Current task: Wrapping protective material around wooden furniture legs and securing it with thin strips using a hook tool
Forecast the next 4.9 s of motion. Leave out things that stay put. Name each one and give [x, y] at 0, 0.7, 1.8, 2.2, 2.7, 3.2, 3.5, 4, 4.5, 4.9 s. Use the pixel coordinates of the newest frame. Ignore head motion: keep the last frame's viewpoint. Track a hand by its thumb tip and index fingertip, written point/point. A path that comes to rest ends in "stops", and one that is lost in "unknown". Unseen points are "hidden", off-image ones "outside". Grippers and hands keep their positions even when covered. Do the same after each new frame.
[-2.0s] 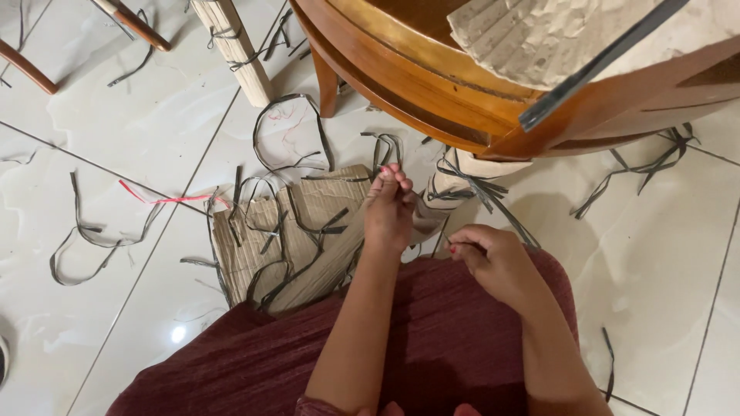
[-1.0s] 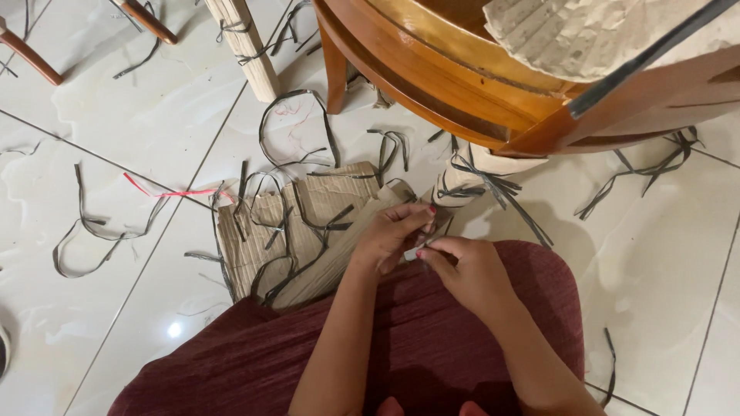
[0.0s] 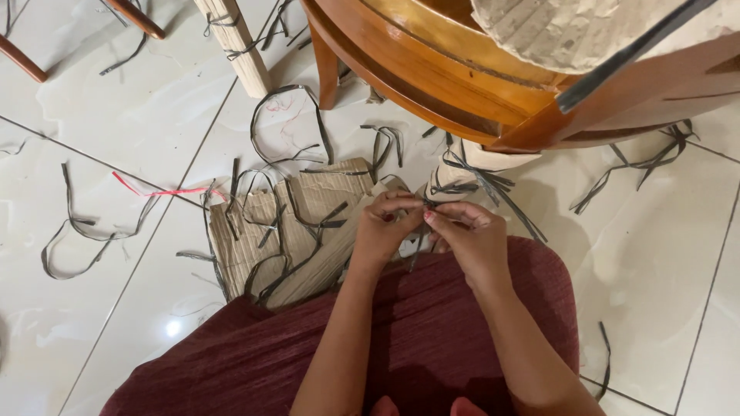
black plastic strip: hidden hidden hidden hidden hidden hidden hidden hidden [366, 232] [374, 219]
left hand: [427, 207]/[424, 203] [424, 204]/[425, 203] [418, 208]/[417, 204] [420, 206]/[422, 201] [413, 195]/[415, 192] [426, 201]/[416, 191] [430, 209]/[427, 204] [413, 185]/[414, 185] [323, 242]/[326, 237] [363, 250]/[348, 238]
right hand: [426, 216]/[436, 209] [425, 223]/[435, 211] [438, 212]/[441, 206] [437, 211]/[443, 208] [447, 229]/[458, 231] [437, 231]/[448, 232] [439, 232]/[443, 228] [448, 226]/[452, 223] [419, 261]/[421, 258] [416, 261]/[415, 257]

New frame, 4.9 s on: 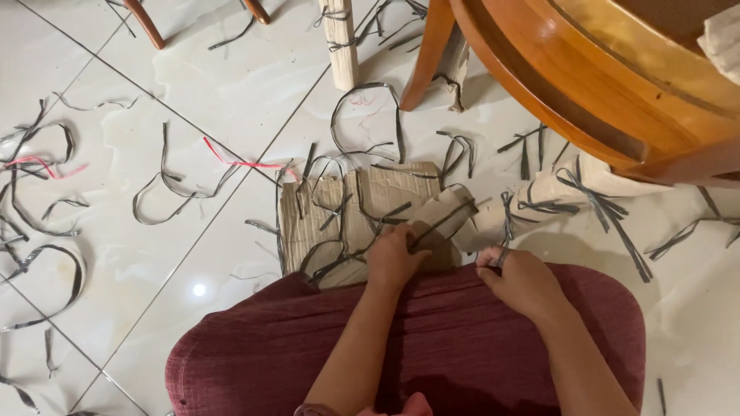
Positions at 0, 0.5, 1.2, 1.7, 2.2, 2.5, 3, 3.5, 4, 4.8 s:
black plastic strip: [437, 224] [458, 238] [549, 238] [500, 232] [505, 232] [501, 246] [491, 242] [487, 247] [486, 238] [484, 236]
left hand: [422, 252]/[409, 237] [437, 252]/[440, 248] [461, 252]/[469, 228] [466, 207]/[467, 172] [480, 239]/[477, 230] [496, 249]/[490, 239] [490, 239]/[486, 235] [489, 239]/[483, 231] [479, 233]/[479, 224] [482, 240]/[484, 235]
right hand: [481, 272]/[479, 268] [473, 259]/[464, 246] [590, 244]/[596, 248] [545, 212]/[544, 211] [534, 224]/[533, 225] [527, 253]/[521, 248] [496, 262]/[500, 268] [484, 269]/[483, 268] [495, 250]/[498, 231] [492, 232]/[495, 234]

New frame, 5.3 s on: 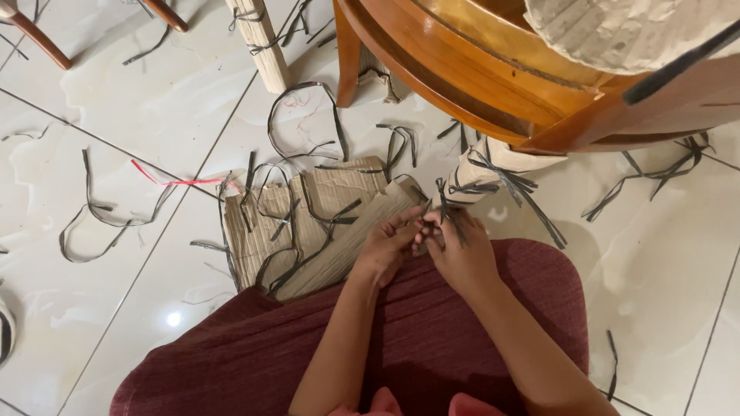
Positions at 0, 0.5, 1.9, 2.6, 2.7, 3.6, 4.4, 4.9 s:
black plastic strip: [425, 224] [423, 220] [428, 224] [431, 223] [432, 223] [422, 218] [423, 210] [422, 210]
left hand: [421, 224]/[421, 211] [420, 220]/[423, 210] [408, 200]/[418, 206] [409, 198]/[415, 210] [414, 197]/[422, 211] [433, 222]/[432, 217] [434, 211]/[429, 214] [423, 223]/[415, 190]
right hand: [431, 235]/[426, 217] [430, 232]/[428, 225] [448, 239]/[454, 247] [456, 246]/[456, 254] [451, 243]/[445, 250] [449, 227]/[440, 217] [426, 221]/[432, 221] [434, 213]/[430, 218]

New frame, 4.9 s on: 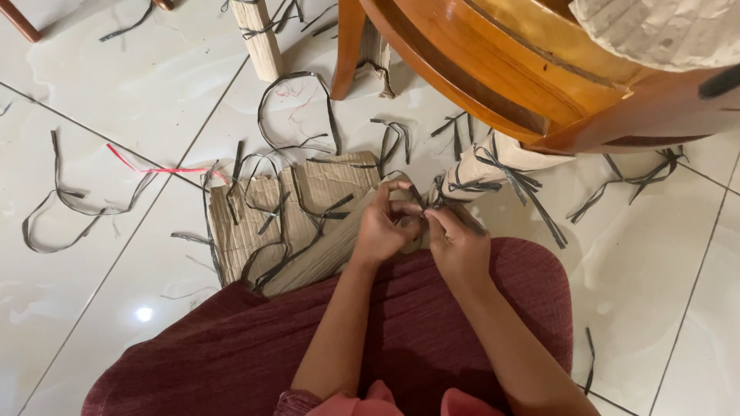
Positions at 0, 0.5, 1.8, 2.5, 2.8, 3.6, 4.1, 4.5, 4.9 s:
black plastic strip: hidden hidden hidden hidden [337, 214] [393, 226] [414, 237] [406, 236] [411, 260]
left hand: [418, 219]/[411, 185] [423, 213]/[400, 197] [421, 215]/[407, 208] [407, 198]/[394, 199] [353, 234]/[348, 222] [376, 231]/[379, 220] [422, 246]/[422, 229] [366, 224]/[346, 209] [367, 227]/[343, 208]
right hand: [430, 208]/[427, 213] [432, 205]/[427, 213] [436, 225]/[432, 220] [442, 230]/[449, 220] [427, 250]/[434, 243] [412, 246]/[409, 235] [425, 240]/[417, 234] [426, 240]/[418, 232] [415, 260]/[401, 256]

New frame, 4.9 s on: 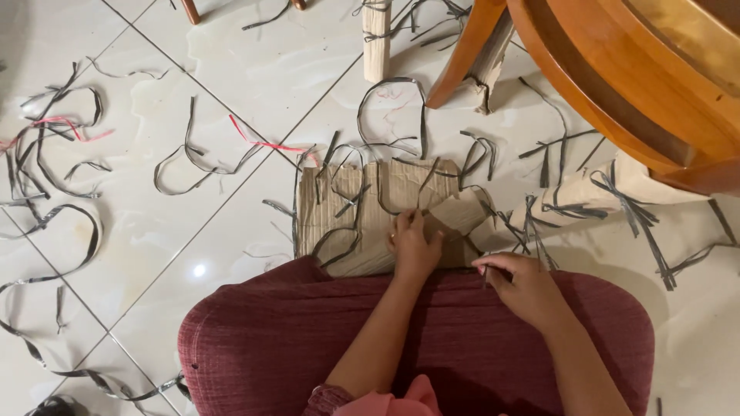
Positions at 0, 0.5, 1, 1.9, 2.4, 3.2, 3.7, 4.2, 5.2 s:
black plastic strip: [483, 272] [490, 232] [503, 243] [505, 215] [496, 223] [538, 210] [523, 232] [499, 230] [495, 232]
round wooden furniture piece: [653, 92] [653, 92] [653, 92] outside outside stops
left hand: [439, 232]/[419, 210] [467, 227]/[464, 219] [486, 249]/[484, 213] [490, 211]/[490, 186] [478, 208]/[479, 207] [479, 176]/[477, 145] [483, 195]/[485, 186] [489, 212]/[481, 206] [496, 216]/[494, 212]
right hand: [487, 273]/[474, 265] [503, 253]/[503, 256] [514, 229]/[524, 230] [516, 191]/[521, 192] [512, 239]/[512, 242] [568, 184]/[561, 184] [528, 202]/[531, 199] [527, 223]/[520, 217] [496, 226]/[502, 224]

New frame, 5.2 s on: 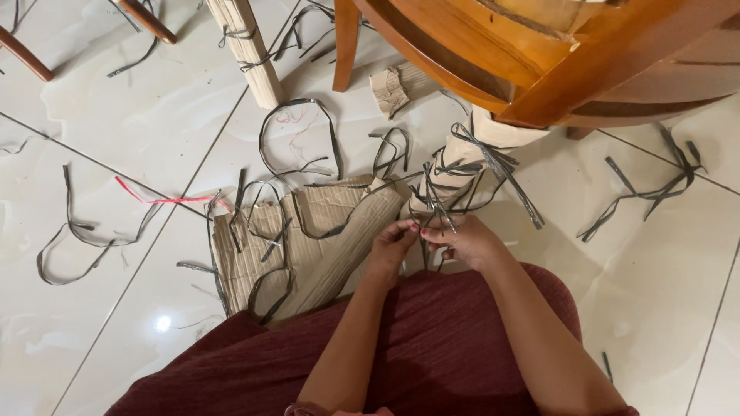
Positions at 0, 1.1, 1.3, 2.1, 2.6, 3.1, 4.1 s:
black plastic strip: [423, 240] [423, 233] [421, 235] [423, 234] [403, 229] [421, 215] [416, 223]
left hand: [421, 224]/[419, 219] [421, 218]/[416, 226] [421, 221]/[417, 228] [420, 233]/[416, 229] [383, 219]/[389, 226] [382, 197]/[384, 195] [414, 219]/[414, 217]
right hand: [421, 235]/[429, 230] [429, 228]/[430, 220] [423, 222]/[429, 223] [425, 237]/[435, 222] [419, 248]/[412, 244] [449, 239]/[441, 239] [419, 242]/[414, 243]

